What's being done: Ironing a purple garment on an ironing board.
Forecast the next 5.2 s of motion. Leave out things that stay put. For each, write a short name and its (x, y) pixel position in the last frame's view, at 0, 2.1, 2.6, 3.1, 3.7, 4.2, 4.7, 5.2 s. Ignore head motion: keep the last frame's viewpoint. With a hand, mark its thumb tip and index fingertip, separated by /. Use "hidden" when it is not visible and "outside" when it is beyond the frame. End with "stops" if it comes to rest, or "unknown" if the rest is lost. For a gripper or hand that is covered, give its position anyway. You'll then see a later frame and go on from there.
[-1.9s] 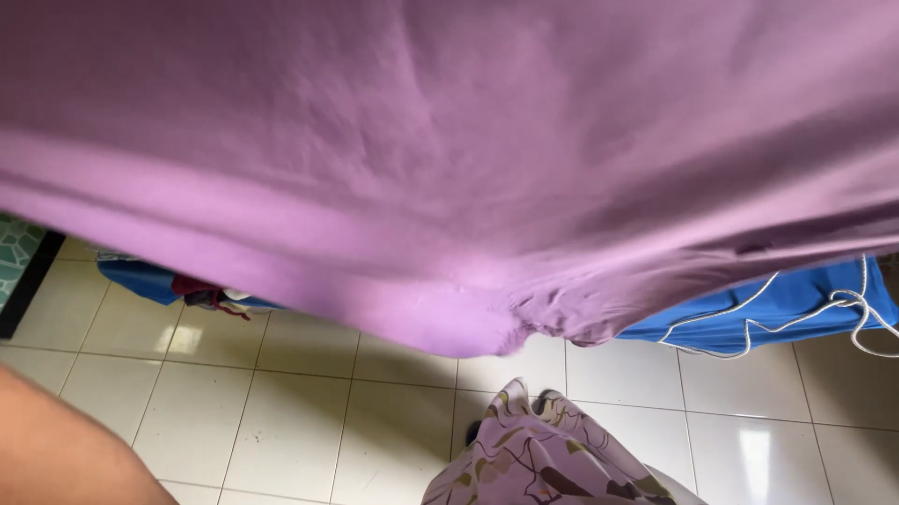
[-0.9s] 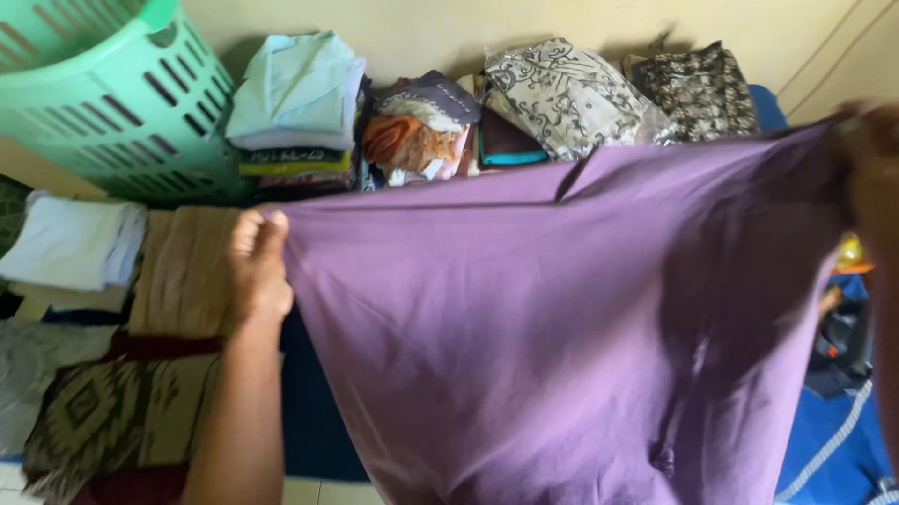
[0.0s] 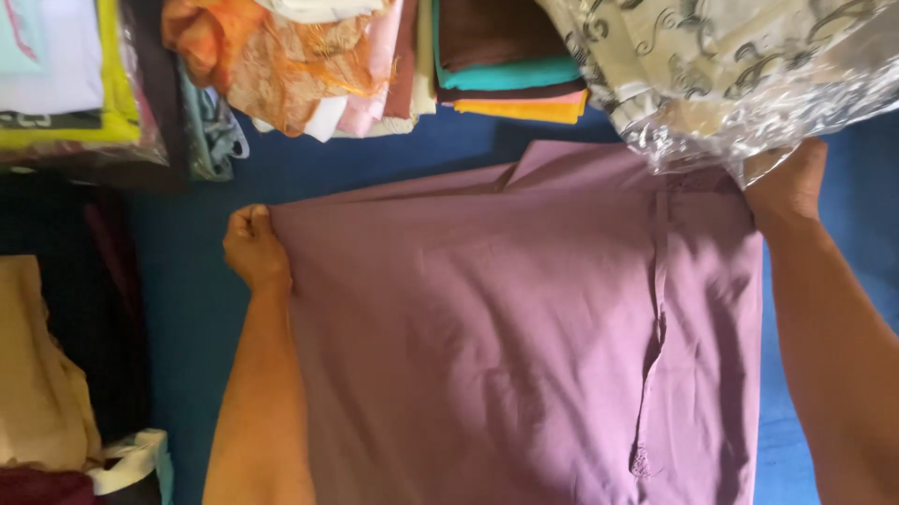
purple garment: (527, 330) (516, 390) (550, 395) (565, 383) (569, 425) stops
electric clothes iron: outside outside (892, 481) outside outside (442, 386) (418, 242) (392, 428)
left hand: (260, 206)/(265, 210) (321, 477)/(319, 467) (340, 434)/(339, 431) (362, 318)/(361, 308) outside/(338, 490) outside/(352, 482) outside/(353, 478) outside/(351, 501)

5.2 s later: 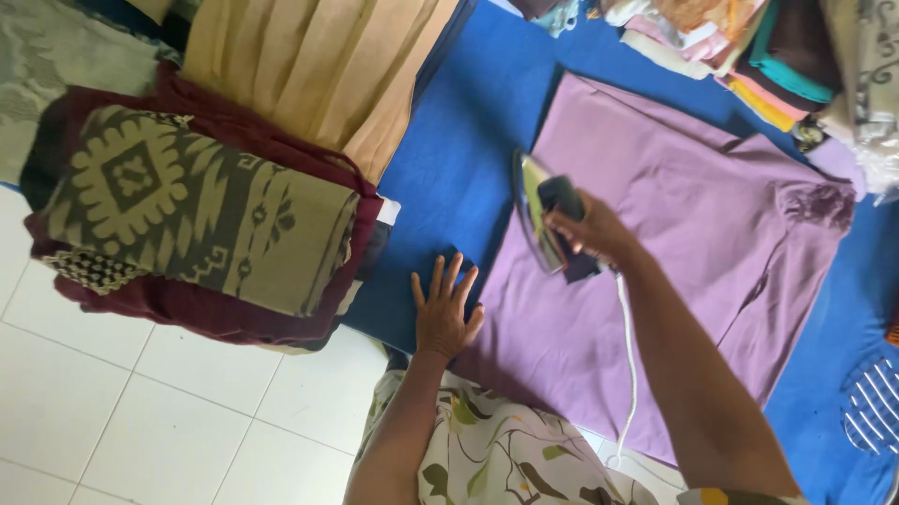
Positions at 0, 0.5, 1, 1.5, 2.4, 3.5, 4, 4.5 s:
electric clothes iron: (552, 217) (483, 352) (551, 329) (669, 164) (673, 238) (595, 296) (648, 142) (552, 304)
left hand: (480, 304)/(472, 268) (438, 300)/(431, 267) (507, 292)/(506, 253) (516, 278)/(507, 237) (510, 277)/(501, 237) (507, 276)/(502, 240) (508, 280)/(503, 243) (480, 285)/(470, 256)
right hand: (548, 219)/(554, 214) (476, 364)/(487, 345) (547, 331)/(571, 319) (672, 162)/(696, 149) (683, 244)/(704, 235) (612, 317)/(604, 296) (646, 142)/(658, 130) (565, 329)/(563, 298)

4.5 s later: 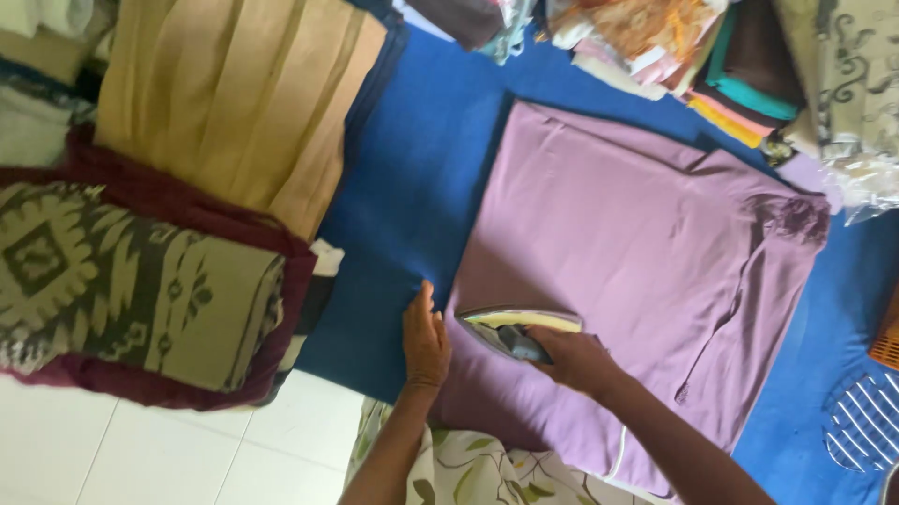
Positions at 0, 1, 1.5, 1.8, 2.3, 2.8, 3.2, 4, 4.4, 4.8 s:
purple garment: (625, 295) (612, 310) (605, 337) (614, 342) (614, 335) stops
electric clothes iron: (520, 334) (487, 302) (437, 427) (432, 467) (451, 472) (471, 404) (469, 437) (471, 419) (486, 372) (473, 415)
left hand: (444, 318)/(433, 290) (410, 418)/(403, 421) (404, 431)/(400, 425) (389, 422)/(395, 419) (388, 427)/(400, 419) (392, 424)/(399, 416) (390, 426)/(400, 421) (387, 424)/(400, 422) (385, 419)/(395, 419) (396, 417)/(394, 417)
right hand: (533, 360)/(530, 328) (488, 313)/(497, 291) (435, 446)/(446, 418) (422, 490)/(437, 466) (456, 468)/(455, 469) (480, 390)/(477, 400) (475, 432)/(473, 437) (477, 409)/(476, 417) (494, 360)/(492, 368) (478, 411)/(475, 417)

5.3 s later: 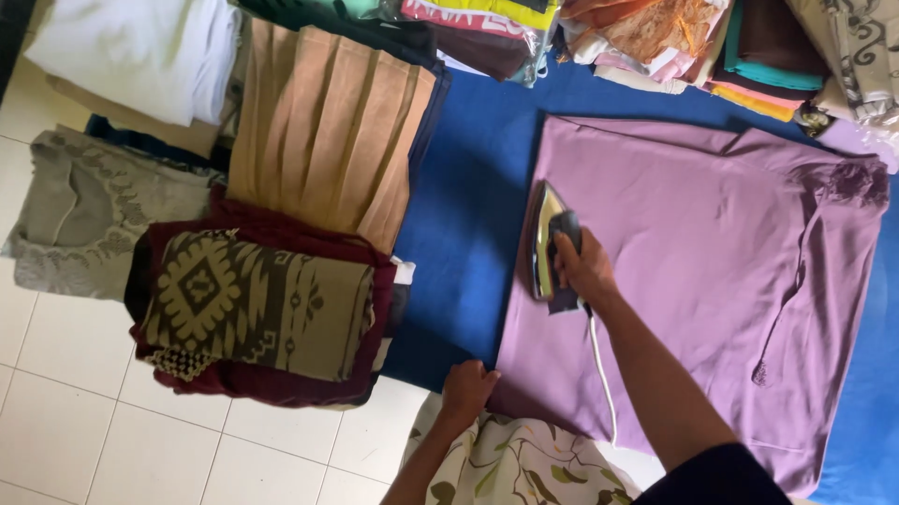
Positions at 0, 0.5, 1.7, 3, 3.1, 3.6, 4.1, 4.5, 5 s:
electric clothes iron: (555, 248) (566, 143) (644, 148) (728, 212) (749, 181) (724, 271) (711, 356) (770, 240) (825, 155)
left hand: (498, 373)/(482, 381) (496, 363)/(484, 376) (553, 300)/(539, 267) (550, 297)/(539, 266) (549, 296)/(538, 264) (545, 291)/(534, 257) (580, 281)/(559, 247) (585, 288)/(566, 256) (586, 289)/(568, 258)
right hand: (557, 236)/(560, 246) (567, 112)/(570, 124) (647, 152)/(664, 125) (731, 216)/(752, 200) (756, 179)/(778, 163) (725, 272)/(736, 265) (711, 365)/(729, 347) (776, 244)/(794, 225) (827, 146)/(861, 125)

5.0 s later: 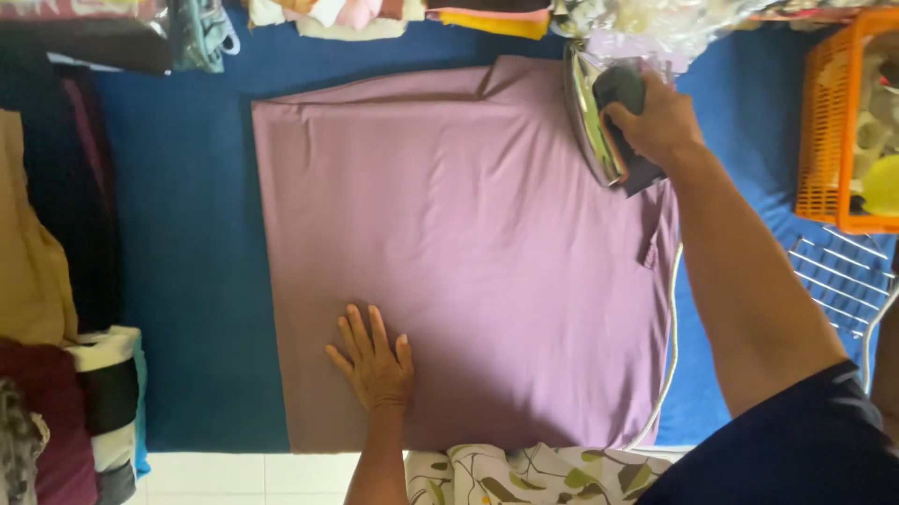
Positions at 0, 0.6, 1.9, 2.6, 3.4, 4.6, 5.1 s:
purple garment: (471, 260) (471, 260) (471, 260) (471, 260) (471, 260) (496, 332) (504, 358)
electric clothes iron: (612, 119) (641, 299) (681, 195) (658, 153) (591, 365) (704, 457) outside
left hand: (402, 337)/(371, 309) (396, 334)/(365, 306) (396, 339)/(365, 313) (400, 340)/(370, 314) (391, 354)/(358, 328) (340, 484)/(328, 488) (338, 503)/outside
right hand: (607, 110)/(639, 75) (649, 300)/(670, 286) (680, 186)/(694, 186) (661, 152)/(671, 147) (610, 387)/(603, 361) (703, 454)/(710, 450) outside

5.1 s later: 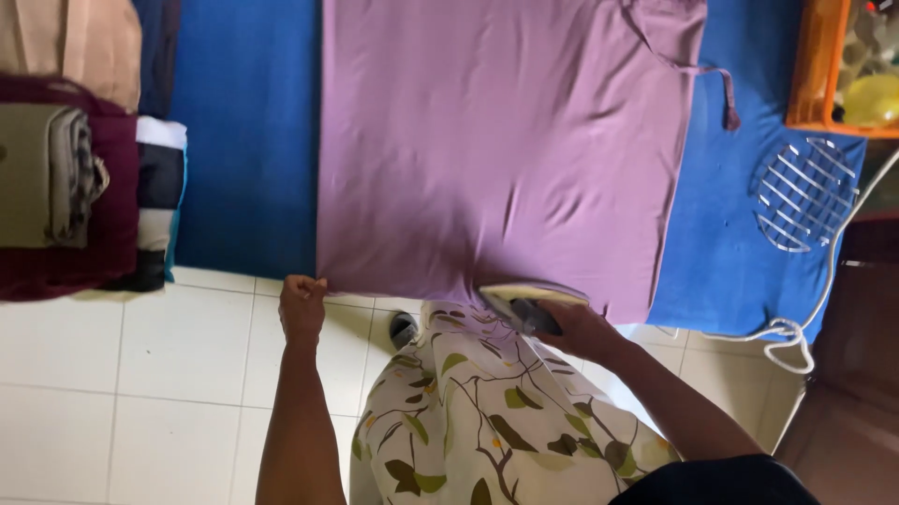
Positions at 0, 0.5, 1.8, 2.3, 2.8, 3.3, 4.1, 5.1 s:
purple garment: (499, 147) (493, 161) (455, 159) stops
electric clothes iron: (534, 309) (536, 211) (384, 277) (456, 100) (470, 230) (557, 189) (614, 253) (547, 341)
left hand: (324, 281)/(313, 287) (325, 301)/(316, 300) (318, 307)/(314, 294) (355, 249)/(327, 222) (359, 232)/(331, 203) (363, 235)/(335, 207) (342, 233)/(313, 204) (263, 298)/(250, 296)
right hand: (535, 333)/(535, 304) (535, 210)/(540, 199) (388, 287)/(392, 260) (452, 94)/(469, 77) (466, 239)/(481, 221) (560, 198)/(576, 181) (614, 255)/(622, 250) (550, 350)/(554, 346)

